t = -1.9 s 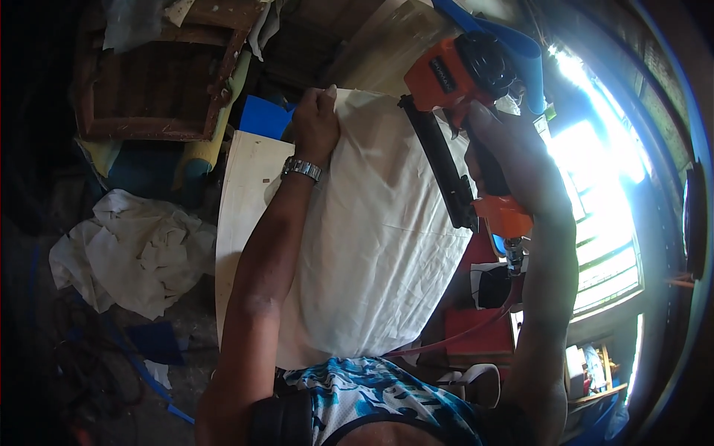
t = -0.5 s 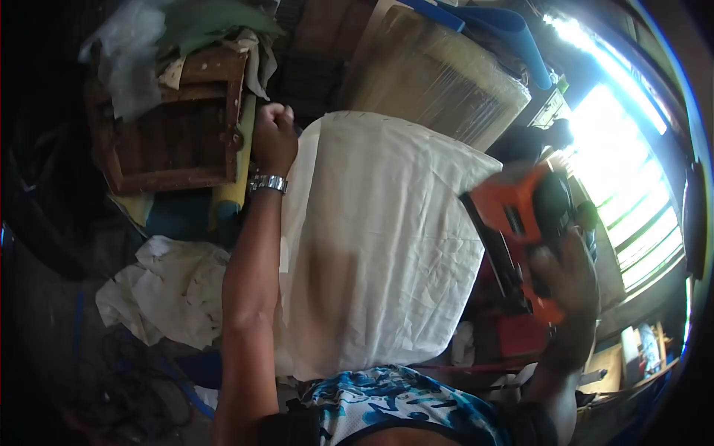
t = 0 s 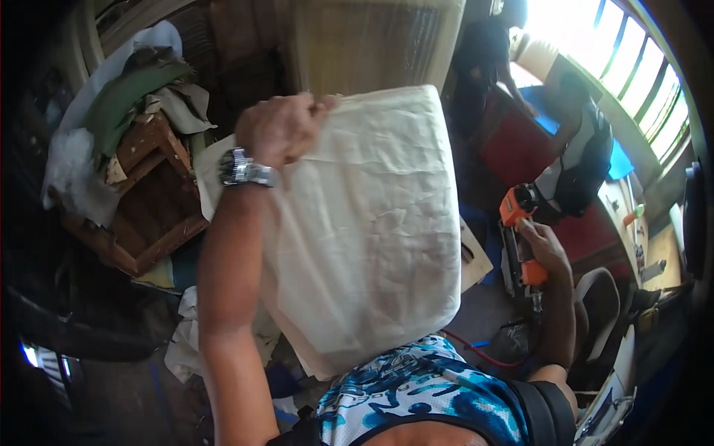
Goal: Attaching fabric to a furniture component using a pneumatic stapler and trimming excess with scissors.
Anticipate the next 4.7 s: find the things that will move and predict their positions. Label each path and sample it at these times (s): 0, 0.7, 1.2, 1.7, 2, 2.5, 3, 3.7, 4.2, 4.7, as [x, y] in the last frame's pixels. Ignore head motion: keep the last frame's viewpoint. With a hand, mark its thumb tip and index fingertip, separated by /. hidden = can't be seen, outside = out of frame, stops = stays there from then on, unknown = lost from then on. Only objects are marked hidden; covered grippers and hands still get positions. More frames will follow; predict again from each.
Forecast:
orange pneumatic stapler: [521, 236] [450, 266] [446, 268] [455, 275] stops
white fabric-covered chair backrest: [363, 229] [344, 218] [308, 220] [351, 218] [324, 221] [312, 257] [363, 285] [368, 269] [365, 266] [371, 253]
left hand: [327, 100]/[301, 115] [270, 121]/[234, 128] [211, 108]/[188, 120] [206, 97]/[163, 130] [194, 101]/[160, 116] [163, 287]/[164, 301] [341, 370]/[350, 356] [357, 346]/[364, 352] [294, 213]/[276, 205] [278, 201]/[274, 200]
right hand: [520, 222]/[517, 236] [442, 287]/[443, 268] [438, 287]/[436, 269] [431, 276]/[410, 276] [421, 243]/[397, 246] [410, 227]/[397, 222] [408, 216]/[394, 203] [405, 199]/[400, 186] [414, 204]/[411, 185] [418, 186]/[421, 171]

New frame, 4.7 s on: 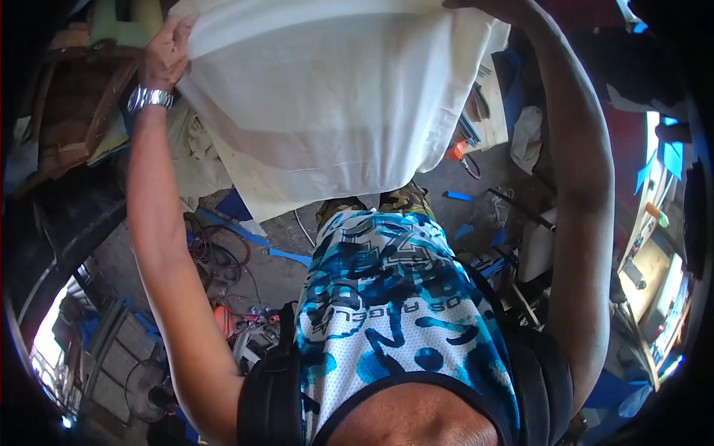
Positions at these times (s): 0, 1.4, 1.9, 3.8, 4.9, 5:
orange pneumatic stapler: [461, 143] [461, 143] [450, 120] [502, 134] [500, 126] [500, 126]
white fabric-covered chair backrest: [340, 89] [337, 104] [306, 97] [344, 76] [377, 63] [361, 66]
left hand: [191, 24]/[189, 21] [210, 32]/[200, 42] [173, 49]/[170, 59] [207, 14]/[194, 27] outside outside
right hand: [450, 3]/outside [453, 0]/[453, 2] [438, 150]/[442, 127] [490, 155]/[503, 136] outside outside

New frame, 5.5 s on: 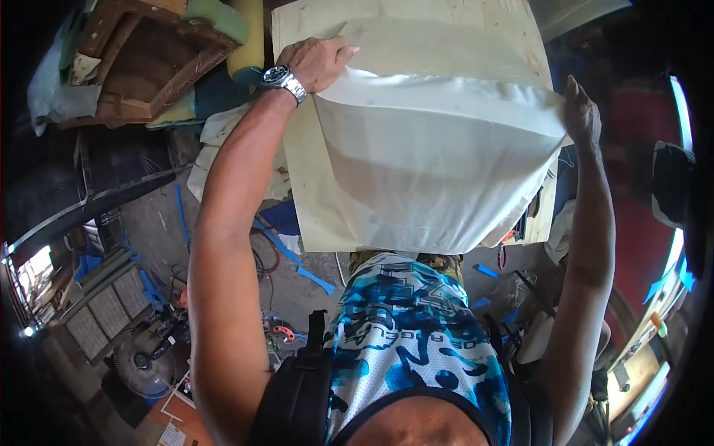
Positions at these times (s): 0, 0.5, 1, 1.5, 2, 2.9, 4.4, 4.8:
orange pneumatic stapler: [515, 229] [515, 229] [519, 208] [520, 226] [562, 276] [285, 134] [546, 254] [544, 204]
white fabric-covered chair backrest: [435, 156] [432, 163] [423, 155] [431, 150] [457, 157] [444, 172] [457, 149] [501, 161]
left hand: [356, 49]/[336, 53] [369, 57]/[344, 60] [328, 58]/[306, 64] [350, 49]/[324, 50] [414, 63]/[400, 61] [455, 73]/[446, 63] [443, 42]/[412, 41] [563, 108]/[534, 90]
right hand: [572, 81]/[569, 79] [572, 87]/[568, 83] [498, 220]/[500, 213] [513, 242]/[524, 235] [586, 295]/[572, 295] [480, 67]/[476, 99] [527, 262]/[537, 254] [508, 214]/[524, 195]

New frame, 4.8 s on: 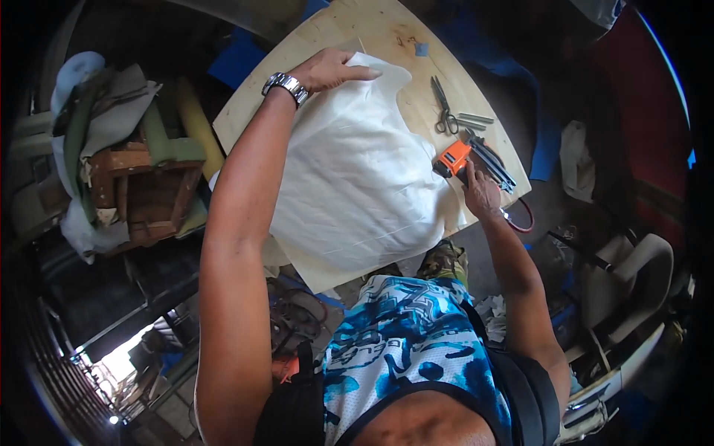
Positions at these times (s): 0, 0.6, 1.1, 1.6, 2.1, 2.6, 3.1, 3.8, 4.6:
orange pneumatic stapler: [473, 167] [467, 185] [467, 185] [467, 185] [467, 185] hidden hidden [458, 192] [475, 191]
white fabric-covered chair backrest: [357, 173] [360, 169] [351, 175] [356, 183] [354, 181] [346, 178] [341, 173] [348, 184] [330, 184]
left hand: [380, 73]/[365, 73] [366, 55]/[358, 58] [322, 71]/[329, 65] [354, 118]/[331, 101] [358, 87]/[333, 100] [364, 85]/[343, 101] [343, 77]/[329, 91] [328, 84]/[317, 87] [367, 64]/[358, 78]
right hand: [465, 190]/[472, 162] [456, 158]/[470, 136] [321, 70]/[345, 65] [342, 46]/[372, 58] [344, 58]/[359, 60] [340, 63]/[333, 50] [320, 42]/[338, 56] [448, 214]/[456, 198] [491, 206]/[500, 194]

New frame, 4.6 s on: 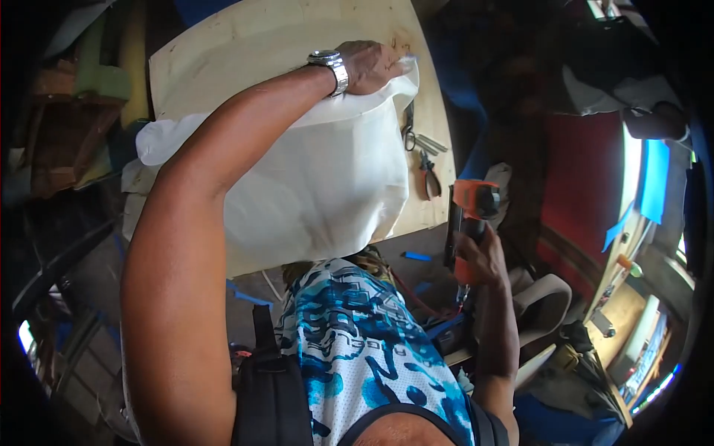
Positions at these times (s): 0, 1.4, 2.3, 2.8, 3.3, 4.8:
orange pneumatic stapler: [471, 229] [373, 116] [507, 146] [472, 189] [480, 138] [497, 102]
white fabric-covered chair backrest: [307, 173] [318, 181] [329, 175] [314, 173] [347, 172] [369, 165]
left hand: [408, 69]/[383, 74] [411, 72]/[397, 59] [432, 66]/[414, 66] [366, 89]/[353, 86] [422, 93]/[418, 94] [440, 76]/[420, 76]
right hand: [462, 236]/[466, 227] [477, 74]/[464, 129] [571, 178]/[531, 159] [515, 175]/[485, 162] [518, 110]/[493, 147] [544, 105]/[516, 127]

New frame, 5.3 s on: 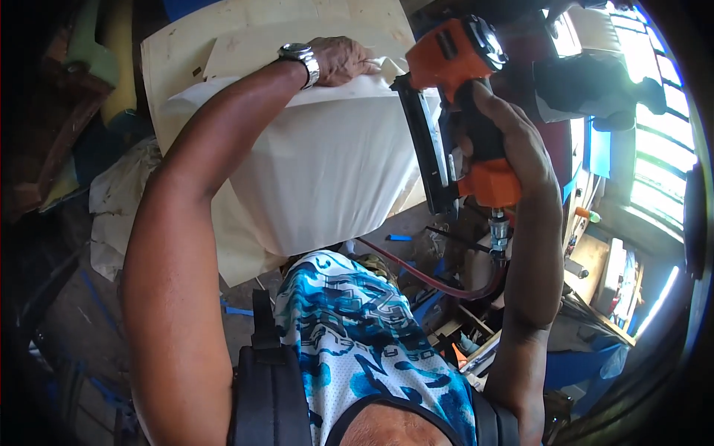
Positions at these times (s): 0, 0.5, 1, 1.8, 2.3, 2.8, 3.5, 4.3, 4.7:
orange pneumatic stapler: [457, 117] [458, 121] [503, 136] [441, 135] [424, 131] [418, 128] [389, 139] [353, 138] [444, 257]
white fabric-covered chair backrest: [321, 162] [326, 167] [336, 170] [327, 174] [323, 172] [321, 168] [321, 171] [319, 173] [333, 164]
left hand: [375, 71]/[370, 66] [389, 75]/[384, 74] [392, 78]/[383, 73] [387, 73]/[387, 80] [380, 83]/[383, 75] [351, 88]/[353, 82] [351, 86]/[361, 79] [356, 84]/[370, 76] [336, 85]/[328, 84]
right hand: [480, 94]/[461, 115] [477, 75]/[459, 111] [548, 112]/[505, 142] [475, 90]/[445, 142] [458, 83]/[432, 132] [456, 86]/[434, 134] [417, 80]/[400, 136] [382, 79]/[376, 131] [443, 284]/[443, 269]

